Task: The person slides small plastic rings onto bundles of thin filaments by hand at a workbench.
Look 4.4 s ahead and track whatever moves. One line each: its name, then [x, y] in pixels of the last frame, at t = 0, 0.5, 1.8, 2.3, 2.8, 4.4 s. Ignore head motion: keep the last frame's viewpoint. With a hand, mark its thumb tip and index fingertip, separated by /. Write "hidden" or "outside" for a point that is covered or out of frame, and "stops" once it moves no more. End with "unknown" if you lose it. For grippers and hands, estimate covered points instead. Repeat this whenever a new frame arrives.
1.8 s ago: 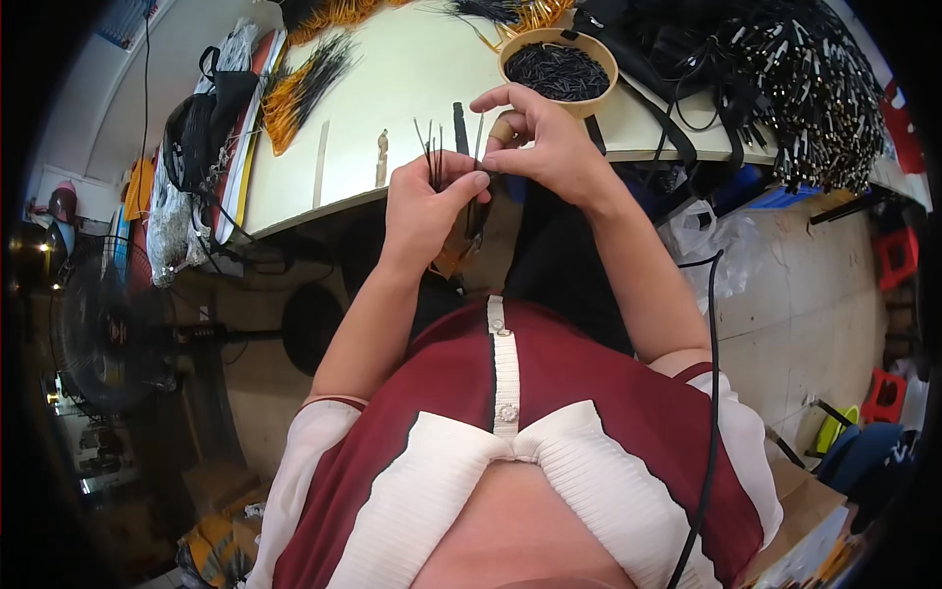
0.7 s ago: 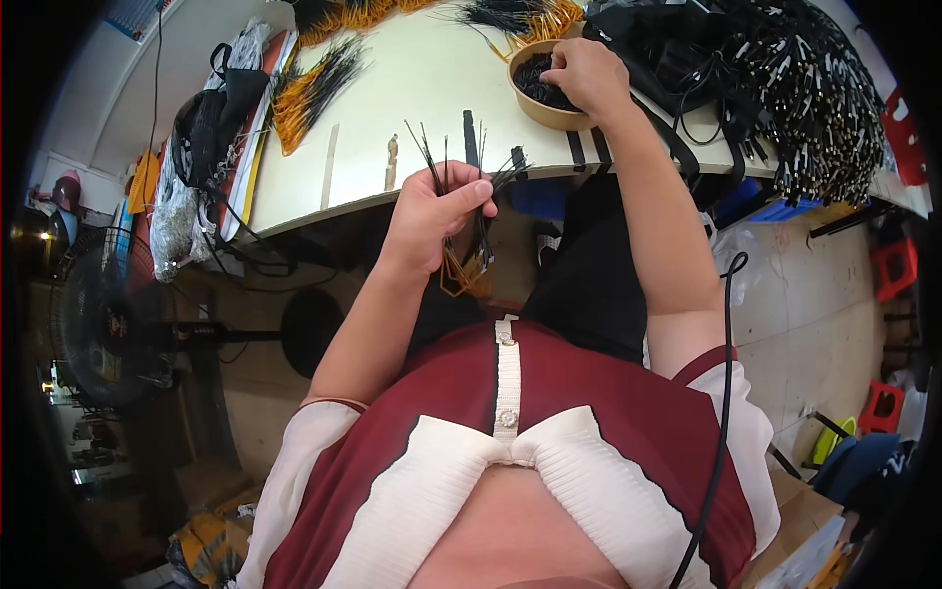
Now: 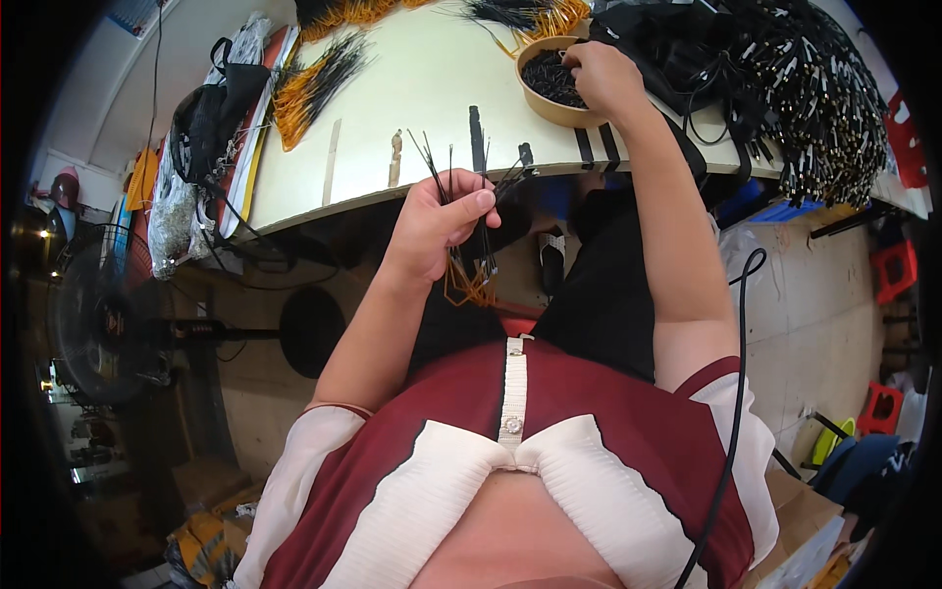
bundle of black and orange filaments: [467, 241] [463, 251] [449, 188] [461, 166] [459, 161] [436, 160]
left hand: [488, 196]/[486, 192] [486, 204]/[485, 198] [478, 152]/[474, 151] [486, 124]/[480, 125] [487, 116]/[479, 118] [469, 113]/[461, 115]
right hand: [574, 67]/[571, 60] [517, 128]/[511, 116] [484, 141]/[491, 143] [542, 84]/[545, 78] [561, 89]/[560, 87] [488, 52]/[481, 44]

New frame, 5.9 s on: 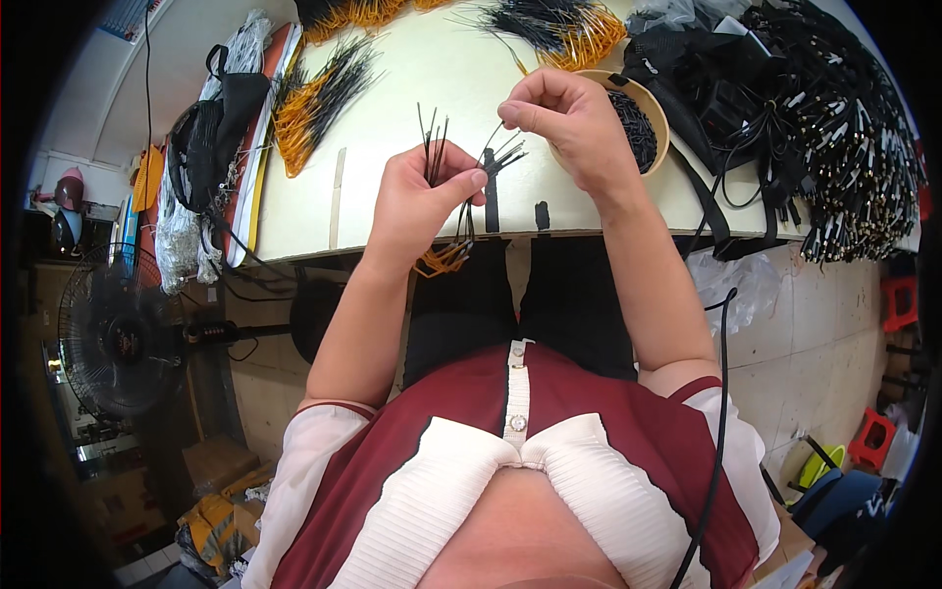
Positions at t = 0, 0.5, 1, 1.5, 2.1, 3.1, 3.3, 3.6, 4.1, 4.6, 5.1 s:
bundle of black and orange filaments: [447, 215] [452, 207] [446, 208] [462, 205] [436, 173] [409, 175] [410, 180] [414, 172] [426, 175] [426, 166] [428, 167]
left hand: [483, 175]/[476, 174] [487, 165]/[482, 160] [470, 158]/[468, 154] [484, 176]/[483, 186] [426, 115]/[443, 116] [396, 127]/[411, 121] [408, 130]/[419, 125] [407, 119]/[420, 117] [449, 136]/[447, 133] [446, 133]/[443, 133] [443, 131]/[440, 131]
right hand: [504, 115]/[505, 108] [479, 152]/[481, 148] [476, 119]/[463, 116] [506, 93]/[500, 92] [550, 76]/[528, 61] [427, 151]/[428, 165] [432, 147]/[432, 154] [435, 137]/[434, 142] [436, 104]/[437, 109] [450, 91]/[455, 89] [451, 107]/[450, 99]

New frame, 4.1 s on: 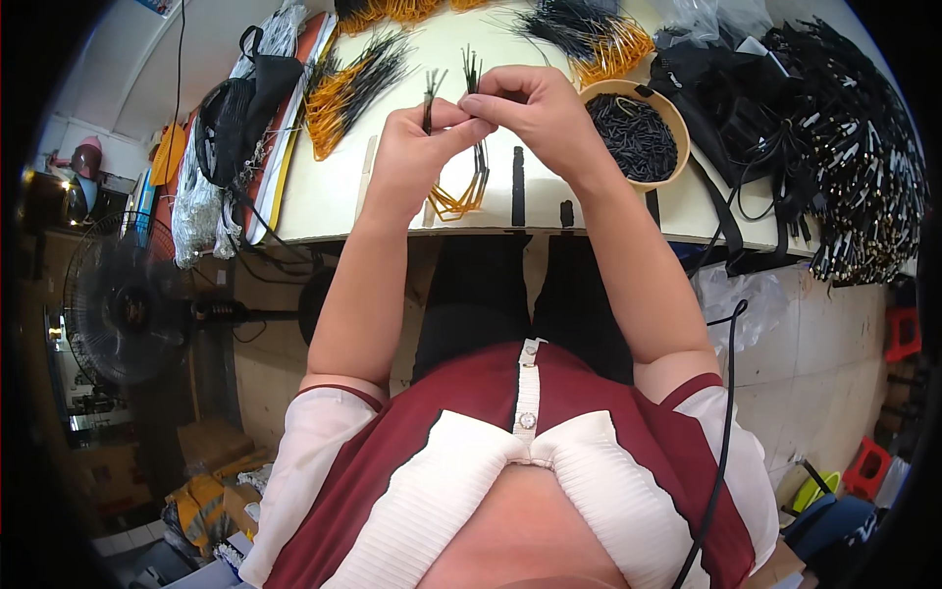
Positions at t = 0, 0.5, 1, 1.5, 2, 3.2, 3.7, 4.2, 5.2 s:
bundle of black and orange filaments: [459, 165] [460, 157] [461, 158] [465, 168] [465, 167] [446, 183] [442, 160] [457, 152] [467, 131]
left hand: [484, 130]/[483, 127] [481, 127]/[478, 127] [478, 125]/[474, 126] [489, 135]/[484, 136] [489, 140]/[481, 136] [385, 100]/[428, 111] [417, 91]/[447, 102] [439, 101]/[447, 94] [418, 102]/[462, 101]
right hand: [476, 97]/[475, 103] [490, 86]/[494, 85] [489, 102]/[488, 95] [495, 89]/[486, 96] [492, 85]/[491, 83] [484, 175]/[509, 134] [457, 133]/[460, 130] [467, 127]/[473, 131] [484, 114]/[482, 116]

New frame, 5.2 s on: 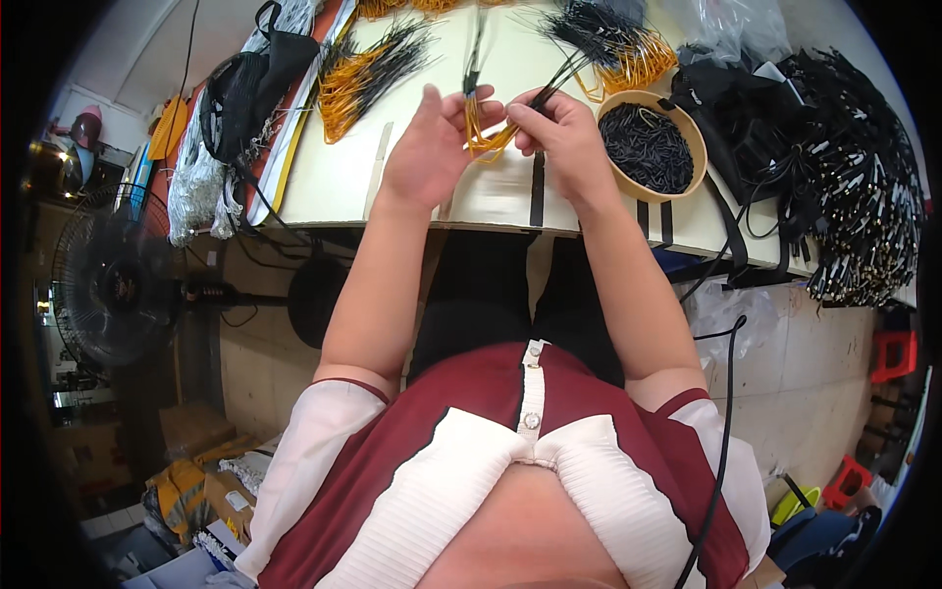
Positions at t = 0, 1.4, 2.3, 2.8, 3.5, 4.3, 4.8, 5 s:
bundle of black and orange filaments: [492, 125] [474, 138] [474, 140] [464, 145] [456, 145] [460, 144] stops
left hand: [444, 91]/[488, 95] [481, 156]/[475, 152] [483, 158]/[476, 157] [469, 161]/[459, 160] [464, 155]/[461, 156] [469, 154]/[463, 154] stops
right hand: [511, 110]/[507, 112] [503, 146]/[505, 146] [502, 153]/[506, 148] [519, 127]/[511, 123] [521, 133]/[521, 136] [524, 129]/[527, 140] stops

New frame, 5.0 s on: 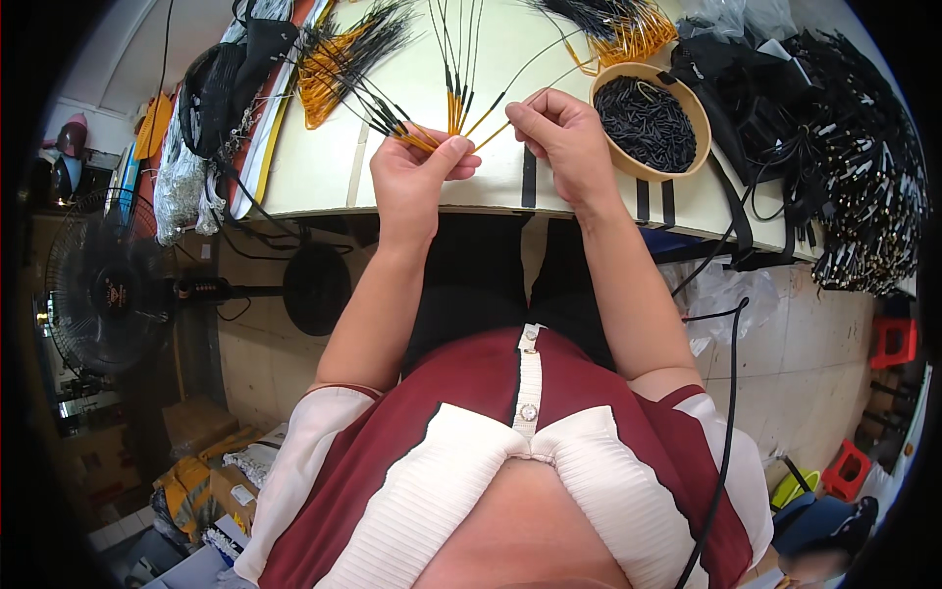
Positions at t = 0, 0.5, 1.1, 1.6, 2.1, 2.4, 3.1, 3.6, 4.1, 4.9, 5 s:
bundle of black and orange filaments: [447, 125] [448, 128] [455, 130] [457, 129] [458, 129] [463, 131] stops
left hand: [458, 137]/[454, 137] [459, 139]/[456, 141] [467, 142]/[464, 143] [469, 143]/[463, 143] stops
right hand: [511, 107]/[515, 120] [507, 118]/[507, 121] [507, 123]/[511, 125] [511, 101]/[516, 107] [513, 105]/[511, 102] [513, 111]/[521, 111] [511, 118]/[518, 118] [499, 129]/[516, 130] [496, 110]/[497, 109] [496, 118]/[495, 118] [496, 118]/[492, 115]

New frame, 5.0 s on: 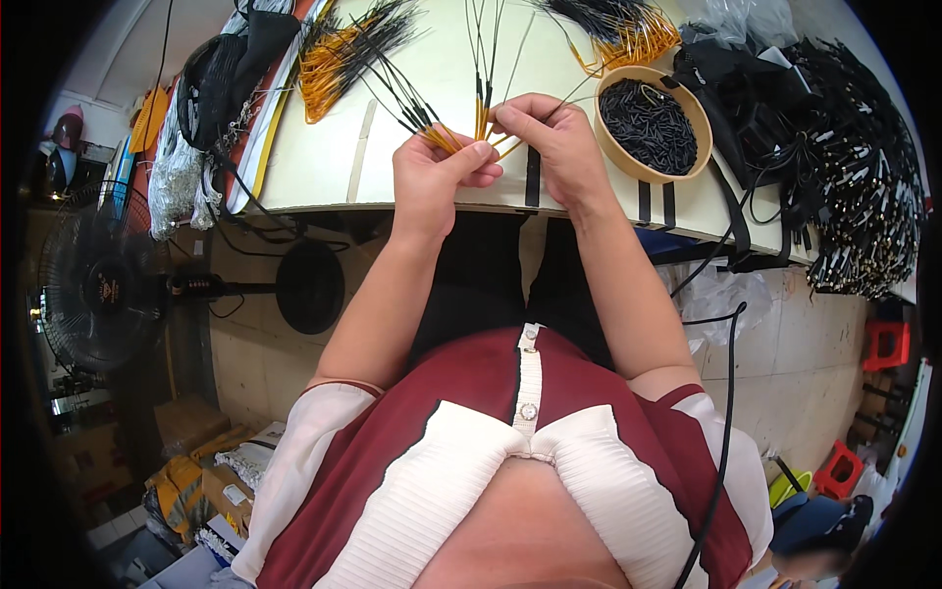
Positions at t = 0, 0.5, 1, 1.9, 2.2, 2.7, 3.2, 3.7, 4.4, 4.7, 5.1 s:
bundle of black and orange filaments: [469, 131] [470, 132] [468, 131] [467, 131] [464, 127] [457, 126] [454, 135] [459, 135] [458, 134] [445, 126] [463, 129]
left hand: [480, 144]/[472, 144] [481, 146]/[471, 145] [479, 144]/[471, 144] [478, 144]/[473, 144] [473, 139]/[469, 140] [455, 140]/[457, 136] [455, 151]/[457, 147] [458, 151]/[459, 145] [457, 149]/[456, 146] [447, 138]/[445, 136] unknown
right hand: [502, 117]/[498, 113] [499, 120]/[504, 122] [500, 113]/[505, 116] [490, 124]/[495, 125] [492, 126]/[497, 126] [510, 102]/[497, 99] [485, 105]/[488, 106] [482, 113]/[485, 110] [481, 125]/[479, 121] [512, 170]/[515, 174] [503, 90]/[506, 93]

